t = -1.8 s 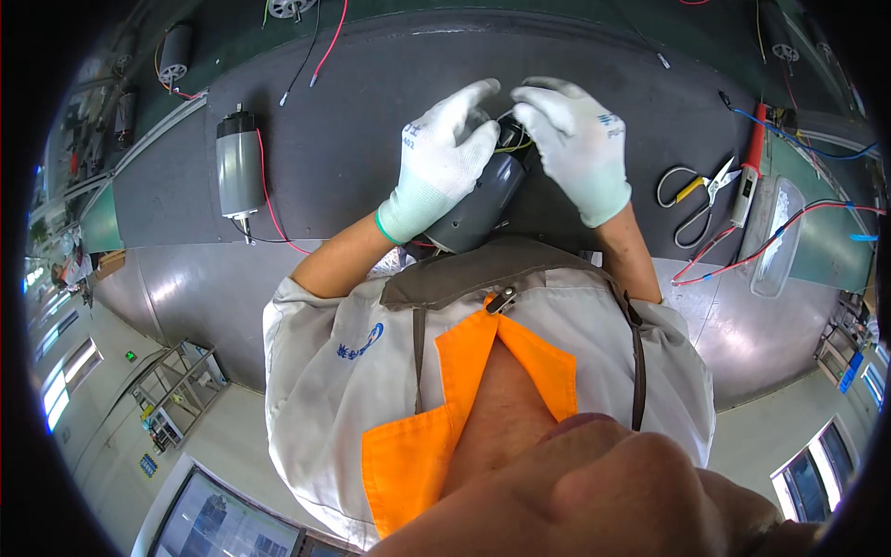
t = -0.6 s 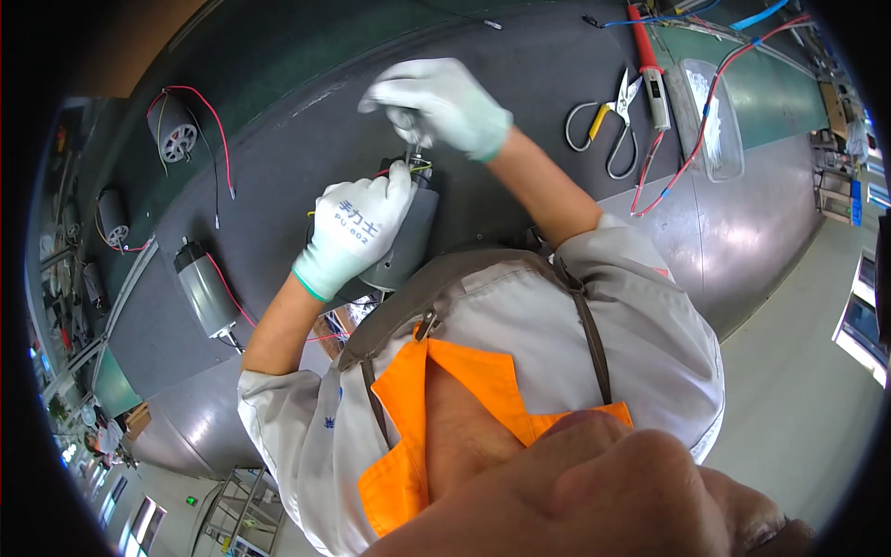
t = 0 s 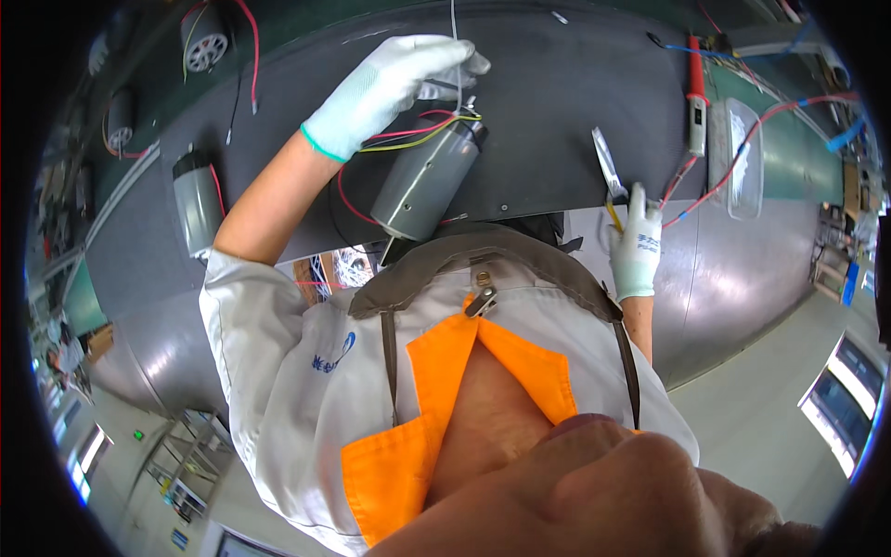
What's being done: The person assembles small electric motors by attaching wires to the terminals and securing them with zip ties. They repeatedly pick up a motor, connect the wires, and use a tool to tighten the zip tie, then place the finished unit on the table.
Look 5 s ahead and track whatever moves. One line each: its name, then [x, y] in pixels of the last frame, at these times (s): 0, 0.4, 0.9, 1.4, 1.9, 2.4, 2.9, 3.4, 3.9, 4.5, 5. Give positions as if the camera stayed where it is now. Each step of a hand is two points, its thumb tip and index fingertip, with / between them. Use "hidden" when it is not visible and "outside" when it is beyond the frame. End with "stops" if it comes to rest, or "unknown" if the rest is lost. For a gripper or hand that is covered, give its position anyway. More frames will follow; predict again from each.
grey cylindrical motor with wires: [426, 178] [426, 178] [426, 178] [423, 155] outside stops
scissors with yellow handle: [614, 188] [556, 140] [544, 131] [583, 118] stops
blue test lead with clip: [724, 54] [724, 54] [724, 54] [724, 54] [724, 54] [612, 34] [561, 3] [566, 9] [589, 8] outside outside
white zip tie: [457, 56] [445, 61] [361, 124] hidden hidden hidden hidden hidden hidden hidden hidden
left hand: [460, 53]/[481, 65] [428, 30]/[460, 40] [328, 103]/[374, 85] [417, 146]/[386, 99] [321, 84]/[339, 72] [385, 25]/[410, 21] [382, 12]/[403, 11] [374, 10]/[397, 11] [378, 10]/[399, 11] [364, 22]/[392, 16] [335, 24]/[360, 15]
right hand: [619, 225]/[637, 182] [555, 174]/[557, 120] [543, 161]/[556, 115] [444, 99]/[446, 122] [686, 59]/[688, 55] [479, 94]/[466, 83] [454, 56]/[443, 41] [448, 52]/[441, 34] [447, 48]/[442, 30] [427, 47]/[416, 30] [683, 104]/[699, 94]

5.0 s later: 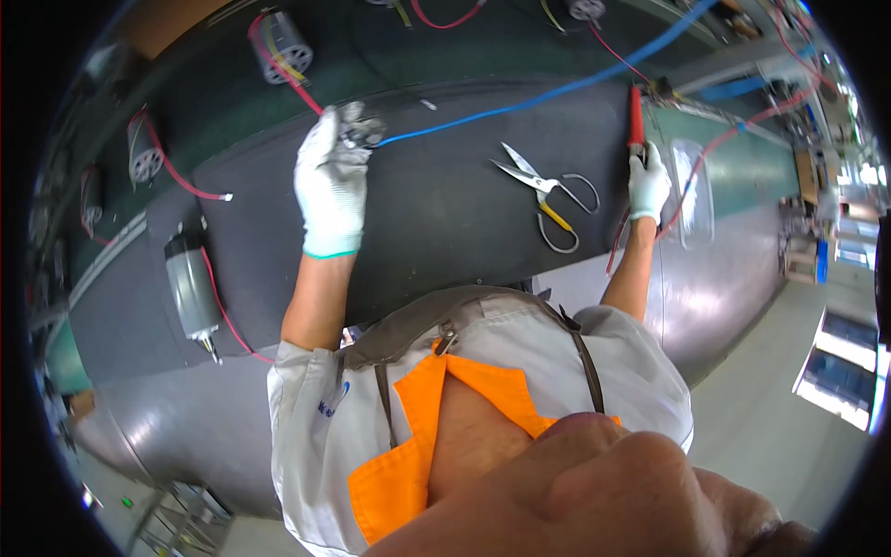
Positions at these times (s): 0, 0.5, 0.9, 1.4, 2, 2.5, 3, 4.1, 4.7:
grey cylindrical motor with wires: [359, 14] [359, 14] [359, 14] [359, 14] outside [354, 63] [367, 185] [353, 192] [412, 241]
red and grey test probe: [638, 139] [384, 82] [451, 76] [623, 133] stops
blue test lead with clip: [543, 97] [520, 94] [573, 60] [538, 68] [631, 85] [692, 105] stops
left hand: [325, 114]/[347, 105] [316, 125]/[333, 112] [318, 123]/[335, 111] [338, 117]/[356, 120] [345, 128]/[324, 97] [420, 145]/[420, 131] [342, 172]/[334, 143] [321, 137]/[311, 169] [401, 214]/[368, 219]
right hand: [634, 156]/[649, 143] [430, 86]/[413, 65] [487, 95]/[482, 79] [438, 140]/[416, 124] [365, 2]/outside [397, 90]/[372, 51] [412, 184]/[388, 134] [693, 170]/[694, 165] [733, 177]/[734, 169]

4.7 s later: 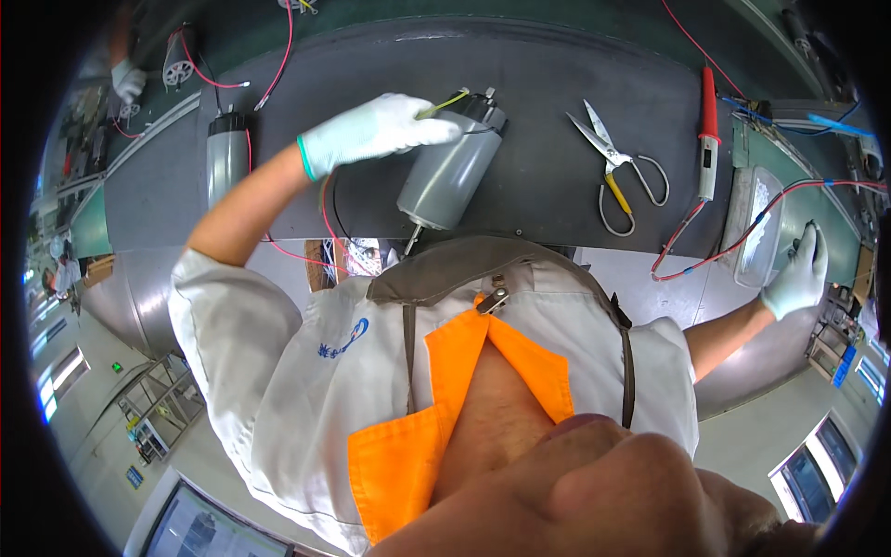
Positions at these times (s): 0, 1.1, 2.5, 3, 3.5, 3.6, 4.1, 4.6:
grey cylindrical motor with wires: [452, 164] [445, 175] [471, 176] [476, 182] [484, 193] [482, 194] [478, 193] [470, 186]
scissors with yellow handle: [615, 167] [615, 167] [615, 167] [615, 167] [615, 167] [615, 167] [615, 167] [605, 220]
white zip tie: hidden [477, 99] [508, 109] [525, 114] [547, 98] [537, 116] [545, 106] [527, 79]
left hand: [451, 138]/[418, 136] [449, 92]/[458, 98] [503, 102]/[507, 100] [493, 113]/[495, 94] [515, 142]/[517, 134] [511, 146]/[510, 137] [494, 148]/[493, 128] [538, 68]/[542, 89]
right hand: [805, 226]/[808, 219] [494, 111]/[488, 89] [518, 102]/[497, 81] [544, 108]/[538, 101] [580, 79]/[558, 74] [572, 97]/[544, 97] [575, 76]/[563, 69] [615, 260]/[635, 217]

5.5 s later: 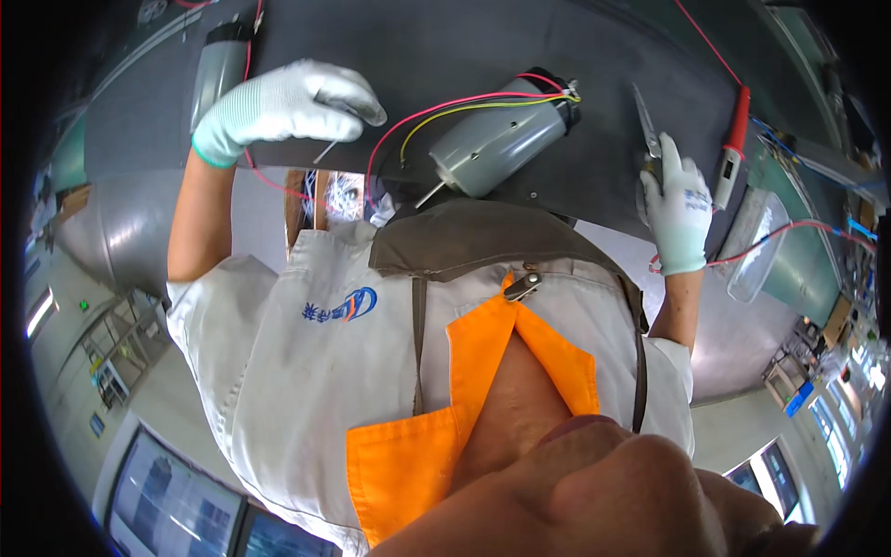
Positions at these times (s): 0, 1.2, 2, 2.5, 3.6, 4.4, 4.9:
red and grey test probe: [734, 148] [734, 148] [734, 148] [734, 148] [734, 148] [663, 34] outside
blue test lead with clip: hidden [798, 152] [769, 119] [761, 127] [739, 111] [720, 65] [746, 76]
left hand: [365, 125]/[386, 103] [489, 17]/[522, 27] outside outside outside outside outside
right hand: [636, 172]/[652, 138] [666, 92]/[655, 89] [575, 50]/outside [577, 53]/outside [539, 24]/outside [683, 82]/[686, 64] [611, 10]/outside

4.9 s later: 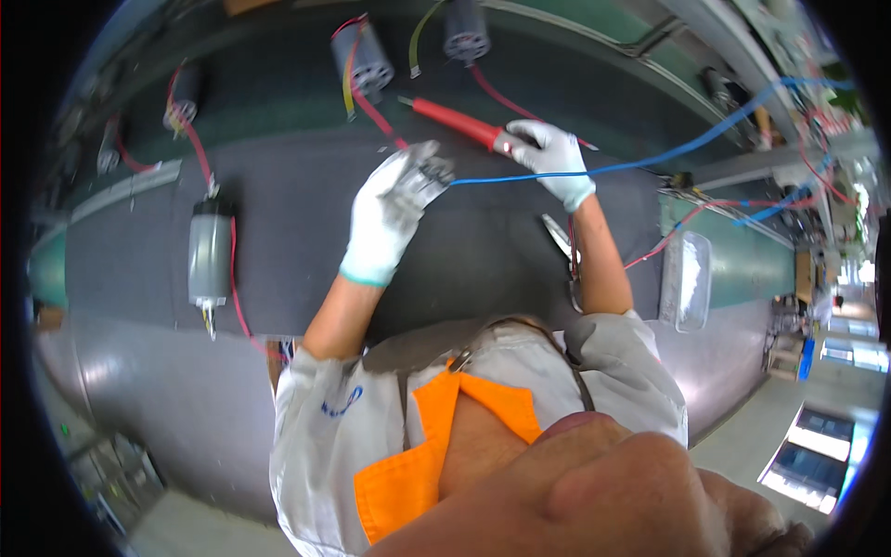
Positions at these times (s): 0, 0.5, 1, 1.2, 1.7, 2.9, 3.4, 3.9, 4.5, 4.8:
grey cylindrical motor with wires: [466, 31] [466, 31] [445, 20] [457, 16] [513, 38] [415, 268] [386, 275] [403, 282] [430, 285] [423, 296]
red and grey test probe: [480, 132] [660, 217] stops
blue test lead with clip: [626, 166] [622, 149] [711, 204] stops
white zip tie: hidden hidden hidden hidden hidden hidden hidden hidden [629, 257] [413, 271]
left hand: [397, 158]/[421, 148] [415, 153]/[435, 155] [370, 171]/[351, 134] [383, 172]/[367, 138] [378, 157]/[365, 130] [367, 221]/[378, 256] [372, 218]/[363, 227] [397, 227]/[387, 225] [427, 229]/[387, 261] [419, 234]/[382, 275]
right hand: [516, 148]/[517, 131] [501, 202]/[483, 173] [439, 55]/[465, 20] [456, 52]/[453, 17] [519, 68]/[525, 56] [357, 377]/[350, 363] [680, 259]/[663, 249] [691, 255]/[692, 254] [679, 249]/[678, 227] [458, 264]/[448, 237]

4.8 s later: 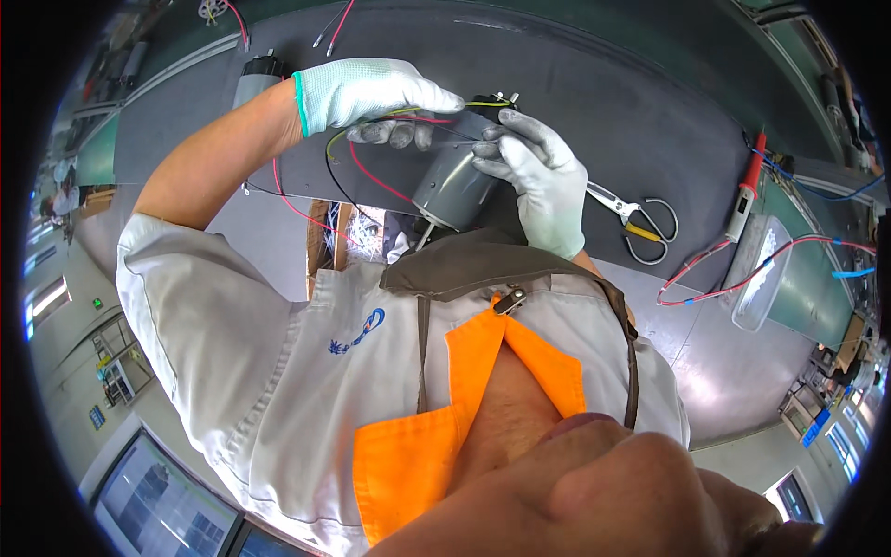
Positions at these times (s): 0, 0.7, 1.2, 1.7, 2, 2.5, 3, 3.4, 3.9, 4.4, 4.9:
grey cylindrical motor with wires: [462, 170] [473, 179] [477, 179] [496, 184] [496, 190] [477, 188] [479, 183] [480, 178] [480, 178] [496, 170] outside
scissors with yellow handle: [629, 217] [629, 217] [629, 217] [629, 217] [629, 217] [629, 217] [636, 225] [634, 222] [599, 169] [643, 185] [643, 185]
white zip tie: [459, 142] [517, 108] [522, 113] [562, 132] [553, 110] [542, 118] [587, 115] [549, 81] [487, 89] hidden hidden
left hand: [471, 100]/[423, 140] [494, 111]/[494, 107] [513, 108]/[517, 100] [513, 134]/[524, 103] [522, 138]/[527, 130] [494, 151]/[515, 133] [555, 140]/[562, 115] [558, 52]/[571, 82] [476, 31]/[495, 51] [474, 171]/[469, 110] [441, 1]/outside
right hand: [511, 144]/[507, 116] [537, 107]/[556, 66] [529, 114]/[531, 74] [587, 129]/[584, 124] [588, 85]/[579, 81] [543, 61]/[529, 68] [638, 260]/[652, 224] [607, 236]/[623, 195] [577, 199]/[598, 155] [537, 154]/[517, 181] [745, 143]/[747, 142]

